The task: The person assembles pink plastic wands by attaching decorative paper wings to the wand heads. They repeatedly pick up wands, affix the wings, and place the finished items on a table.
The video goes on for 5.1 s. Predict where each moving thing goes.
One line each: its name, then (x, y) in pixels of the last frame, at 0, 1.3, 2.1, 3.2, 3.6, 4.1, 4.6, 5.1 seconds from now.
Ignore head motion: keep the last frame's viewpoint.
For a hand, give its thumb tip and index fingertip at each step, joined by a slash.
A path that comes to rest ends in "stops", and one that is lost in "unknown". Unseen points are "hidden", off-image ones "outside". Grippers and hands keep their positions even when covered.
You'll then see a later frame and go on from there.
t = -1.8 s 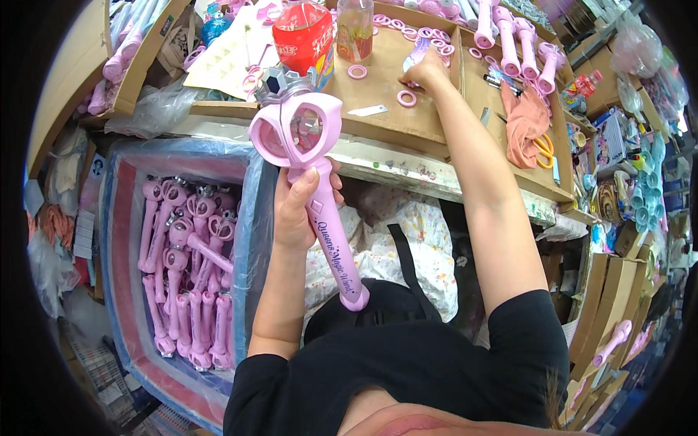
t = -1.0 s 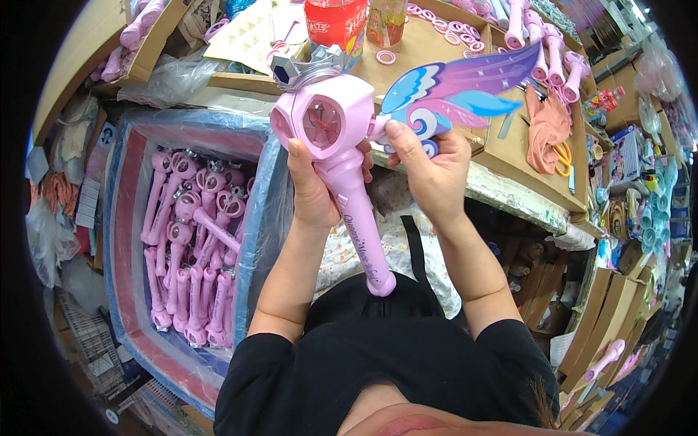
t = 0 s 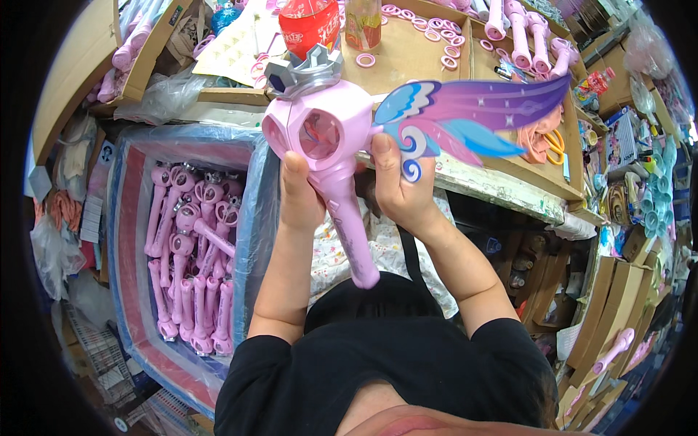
pink wand with silver crown: (333, 174) (332, 178) (311, 170) (339, 180) stops
purple and blue paper wing: (464, 120) (475, 146) (426, 106) (475, 109) (474, 122) (459, 136) (467, 107) (463, 108)
left hand: (276, 149)/(324, 108) (276, 128)/(326, 103) (243, 108)/(286, 91) (302, 129)/(301, 99) (305, 139)/(297, 101) (281, 117)/(326, 97) (263, 113)/(320, 96) (280, 126)/(300, 100)
right hand: (368, 142)/(362, 142) (367, 142)/(357, 145) (356, 164)/(349, 169) (367, 139)/(366, 135) (366, 142)/(360, 140) (357, 144)/(357, 152) (364, 136)/(359, 133) (357, 140)/(356, 143)

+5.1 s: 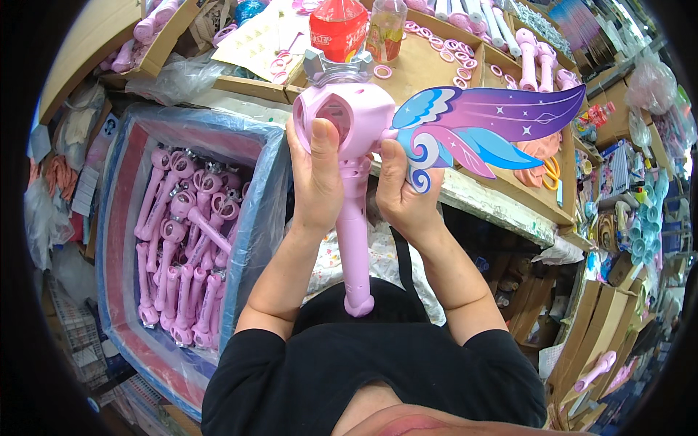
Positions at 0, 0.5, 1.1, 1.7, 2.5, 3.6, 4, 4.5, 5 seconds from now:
pink wand with silver crown: (351, 180) (351, 172) (332, 156) (327, 163) (352, 174) (343, 173) (335, 175) (337, 189) (335, 188)
purple and blue paper wing: (478, 128) (478, 120) (408, 177) (458, 160) (493, 140) (484, 150) (482, 93) (446, 108) (446, 108)
left hand: (310, 120)/(324, 100) (297, 108)/(328, 91) (227, 99)/(321, 62) (256, 96)/(318, 71) (309, 119)/(351, 102) (286, 98)/(324, 89) (287, 103)/(325, 91) (279, 123)/(352, 115) (290, 133)/(355, 134)
right hand: (378, 145)/(376, 147) (384, 147)/(381, 152) (401, 213)/(379, 248) (402, 187)/(379, 198) (389, 147)/(382, 148) (417, 150)/(410, 149) (465, 100)/(452, 114) (450, 105)/(433, 113) (452, 103)/(449, 97)

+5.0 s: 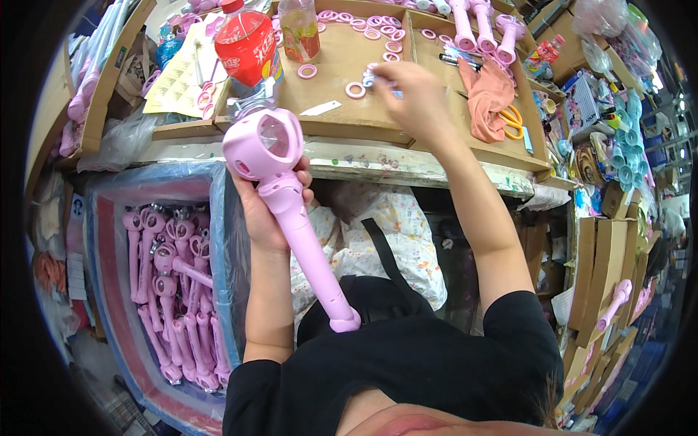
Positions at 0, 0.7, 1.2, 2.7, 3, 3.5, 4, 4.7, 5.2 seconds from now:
pink wand with silver crown: (286, 207) (268, 203) (254, 199) (280, 208) (280, 214) (281, 212) (282, 211) (267, 191) (266, 195)
thin metal pick tool: (462, 95) (462, 95) (462, 95) (298, 169) (289, 180) (291, 178) (299, 176) (440, 112) hidden
left hand: (226, 168)/(290, 146) (204, 181)/(263, 146) (191, 180)/(246, 137) (204, 180)/(278, 144) (206, 187)/(278, 154) (204, 184)/(283, 153) (220, 181)/(292, 155) (197, 153)/(256, 128) (196, 166)/(269, 131)
right hand: (382, 83)/(378, 77) (404, 66)/(407, 64) (488, 94)/(488, 86) (326, 171)/(317, 159) (316, 182)/(302, 173) (309, 182)/(313, 172) (313, 172)/(322, 174) (382, 111)/(385, 96) (384, 73)/(375, 64)

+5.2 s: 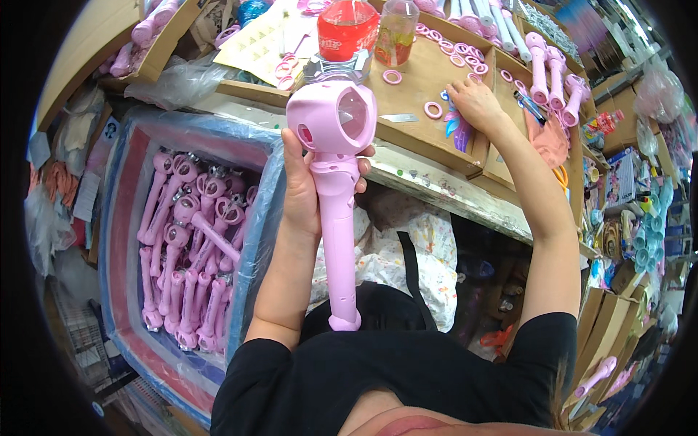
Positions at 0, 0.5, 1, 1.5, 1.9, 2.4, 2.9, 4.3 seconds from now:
pink wand with silver crown: (336, 185) (331, 188) (336, 195) (345, 193) (346, 194) (366, 201) (370, 197) (352, 133)
purple and blue paper wing: (458, 120) (421, 94) (457, 56) (373, 132) (379, 130) (466, 110) (501, 132) (531, 101)
left hand: (273, 133)/(355, 124) (277, 126)/(333, 119) (296, 135)/(342, 125) (279, 143)/(342, 118) (296, 135)/(340, 120) (342, 149)/(372, 134) (355, 165)/(380, 129) (382, 162)/(363, 135)
right hand: (459, 100)/(452, 90) (459, 106)/(460, 102) (458, 90)/(456, 95) (392, 167)/(369, 160) (409, 176)/(411, 176) (406, 155)/(396, 156) (400, 159)/(394, 156) (353, 253)/(354, 225)

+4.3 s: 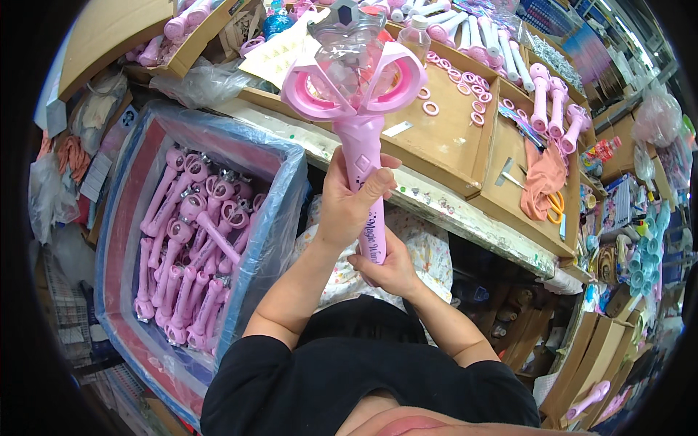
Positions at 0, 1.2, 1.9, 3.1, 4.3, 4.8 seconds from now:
pink wand with silver crown: (362, 147) (377, 144) (431, 220) (389, 173) (533, 54) (542, 48)
left hand: (388, 174)/(372, 149) (377, 167)/(386, 134) (397, 247)/(416, 134) (312, 51)/(362, 55) (254, 258)/(237, 251) (262, 255)/(251, 252)
right hand: (353, 260)/(357, 235) (355, 260)/(358, 232) (382, 226)/(389, 215) (372, 281)/(375, 272) (467, 153)/(474, 140) (462, 157)/(471, 140)

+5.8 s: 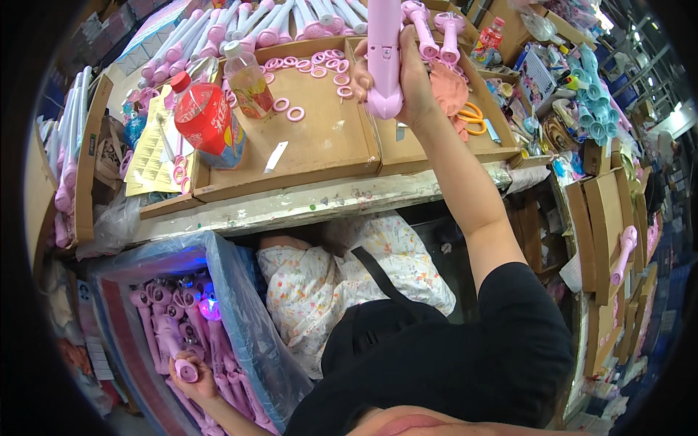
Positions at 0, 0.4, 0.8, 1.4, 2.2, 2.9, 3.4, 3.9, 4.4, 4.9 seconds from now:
pink wand with silver crown: (384, 22) (396, 3) (384, 6) (357, 38) stops
pink wand with silver crown: (178, 351) (137, 361) (138, 328) (182, 255) (292, 111) (266, 164) (194, 263) (238, 227) (232, 229) (373, 245)
left hand: (169, 358)/(174, 355) (175, 367)/(158, 343) (214, 285)/(207, 268) (207, 238)/(198, 221) (241, 339)/(220, 333) (185, 320)/(173, 321) (135, 227)/(194, 145) (279, 205)/(271, 190) (279, 207)/(268, 186) (400, 262)/(338, 195)
right hand: (413, 25)/(356, 53) (401, 31)/(380, 50) (384, 32)/(393, 36) (316, 206)/(290, 165) (318, 244)/(311, 200) (330, 260)/(317, 227) (321, 298)/(314, 267) (315, 271)/(318, 235) (311, 280)/(315, 241) (328, 281)/(328, 252)

